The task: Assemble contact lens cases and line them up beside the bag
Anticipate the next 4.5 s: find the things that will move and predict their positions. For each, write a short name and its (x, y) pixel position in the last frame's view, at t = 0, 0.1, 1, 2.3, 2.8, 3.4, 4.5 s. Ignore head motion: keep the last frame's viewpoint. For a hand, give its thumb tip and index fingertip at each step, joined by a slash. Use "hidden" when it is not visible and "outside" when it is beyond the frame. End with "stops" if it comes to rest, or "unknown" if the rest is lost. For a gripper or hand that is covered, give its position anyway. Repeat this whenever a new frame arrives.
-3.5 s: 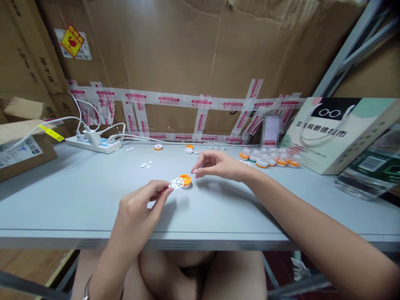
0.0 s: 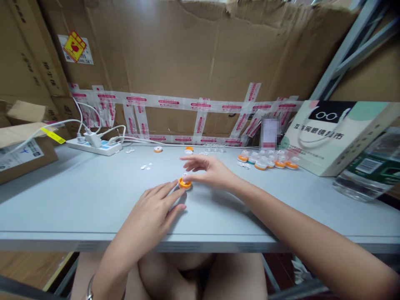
orange and white lens case base: (185, 184) (184, 185) (182, 184) (174, 181) (158, 185) (161, 186) (161, 188)
white perforated lens holder: (186, 178) (185, 177) (185, 177) (179, 174) (165, 171) (167, 173) (167, 174)
clear lens case cup: hidden hidden (207, 147) (179, 172) (163, 168) (165, 172) (166, 172)
left hand: (183, 206)/(188, 190) (182, 205)/(189, 189) (181, 205)/(188, 189) (177, 191)/(173, 179) (163, 189)/(156, 182) (165, 192)/(159, 184) (165, 191)/(160, 186)
right hand: (183, 180)/(179, 161) (194, 156)/(192, 145) (200, 142)/(202, 138) (177, 188)/(175, 166) (164, 175)/(156, 158) (165, 182)/(156, 163) (166, 182)/(161, 164)

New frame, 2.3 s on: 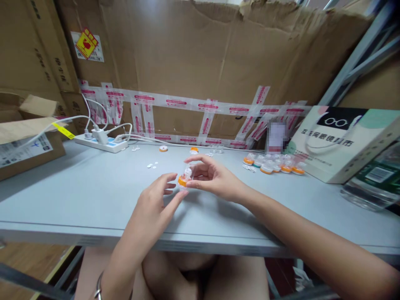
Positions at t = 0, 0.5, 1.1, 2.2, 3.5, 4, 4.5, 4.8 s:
orange and white lens case base: (184, 181) (174, 184) (176, 185) (176, 187) (178, 187) stops
white perforated lens holder: (188, 173) (177, 170) (179, 173) (179, 174) (180, 174) (183, 174) (180, 176) (180, 175)
clear lens case cup: (188, 172) (177, 167) (179, 171) (179, 171) (179, 172) (184, 172) (181, 173) (180, 173)
left hand: (186, 191)/(181, 178) (175, 188)/(168, 181) (177, 191)/(171, 183) (177, 191)/(173, 185) (179, 190)/(173, 186) stops
right hand: (187, 187)/(184, 166) (178, 174)/(170, 157) (179, 181)/(170, 162) (179, 181)/(174, 163) (182, 174)/(181, 164) (176, 181)/(186, 158) (179, 177)/(178, 165) (182, 175)/(180, 165)

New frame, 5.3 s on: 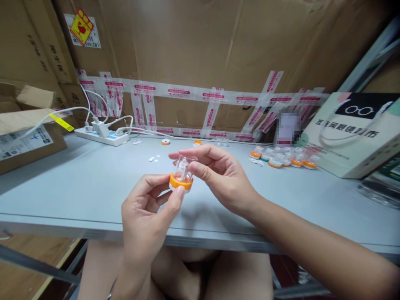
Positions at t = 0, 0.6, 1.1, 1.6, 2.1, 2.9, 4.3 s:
orange and white lens case base: (181, 182) (181, 182) (179, 181) (180, 181) (183, 181) (182, 181) (260, 148)
white perforated lens holder: (182, 168) (183, 168) (182, 168) (182, 167) (188, 167) (187, 166) (265, 144)
clear lens case cup: (182, 166) (183, 166) (182, 166) (182, 165) (189, 166) (188, 164) (266, 144)
right hand: (187, 165)/(182, 158) (185, 167)/(181, 160) (184, 167)/(183, 159) (186, 162)/(187, 160) (178, 173)/(191, 149) (180, 172)/(186, 143) (263, 152)/(262, 147)

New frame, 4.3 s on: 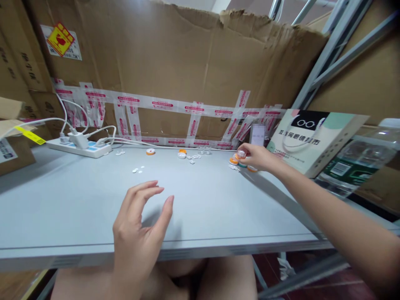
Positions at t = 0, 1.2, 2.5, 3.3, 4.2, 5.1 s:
orange and white lens case base: (238, 157) (223, 167) (239, 168) stops
white perforated lens holder: (241, 153) (227, 162) hidden hidden hidden hidden
clear lens case cup: (242, 153) (227, 162) (242, 163) stops
white gear with stem: hidden hidden hidden (172, 174) (178, 184) (178, 184)
bunch of white perforated baskets: (234, 167) (234, 167) (200, 169) (204, 172) stops
right hand: (240, 160)/(239, 156) (224, 168)/(224, 162) (196, 170)/(194, 169) (211, 156)/(208, 158) (198, 168)/(200, 162) (196, 182)/(191, 170)

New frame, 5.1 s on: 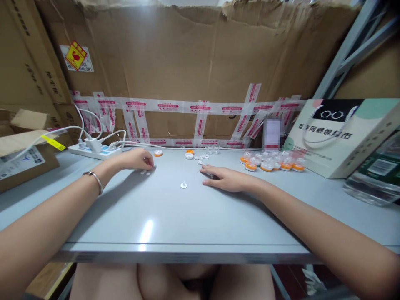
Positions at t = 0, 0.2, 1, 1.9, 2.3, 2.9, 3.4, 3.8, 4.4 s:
white gear with stem: (184, 185) (184, 185) (184, 185) (184, 185) (184, 187) (182, 183) (183, 183) (184, 182) (185, 174)
round white base dish: (158, 152) (158, 152) (158, 148) (184, 186) (183, 187) (181, 181) (182, 181) (183, 180) (186, 173)
left hand: (152, 169)/(151, 170) (151, 168)/(151, 170) (164, 149)/(163, 146) (130, 161)/(125, 161) (123, 173)/(125, 173) (125, 170)/(124, 173) (125, 173)/(124, 177) (125, 172)/(124, 176) (184, 166)/(186, 169)
right hand: (202, 183)/(198, 171) (203, 181)/(198, 171) (204, 175)/(200, 169) (198, 174)/(193, 170) (180, 192)/(178, 186) (180, 184)/(176, 176) (183, 181)/(177, 179) (185, 181)/(177, 178) (187, 176)/(183, 168)

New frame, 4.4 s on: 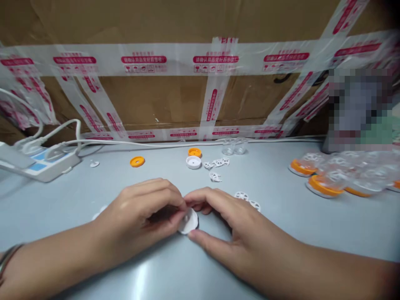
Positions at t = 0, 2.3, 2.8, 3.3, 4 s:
white gear with stem: (187, 218) (192, 207) (192, 207) (190, 204) (186, 209)
round white base dish: (188, 221) (190, 209) (190, 210) (189, 206) (186, 213)
small white gear: (100, 216) (100, 216) (97, 218) (153, 199) (181, 204)
right hand: (192, 230)/(182, 207) (195, 217)/(191, 221) (196, 218)/(190, 212) (191, 214)/(187, 208) (191, 220)/(184, 218)

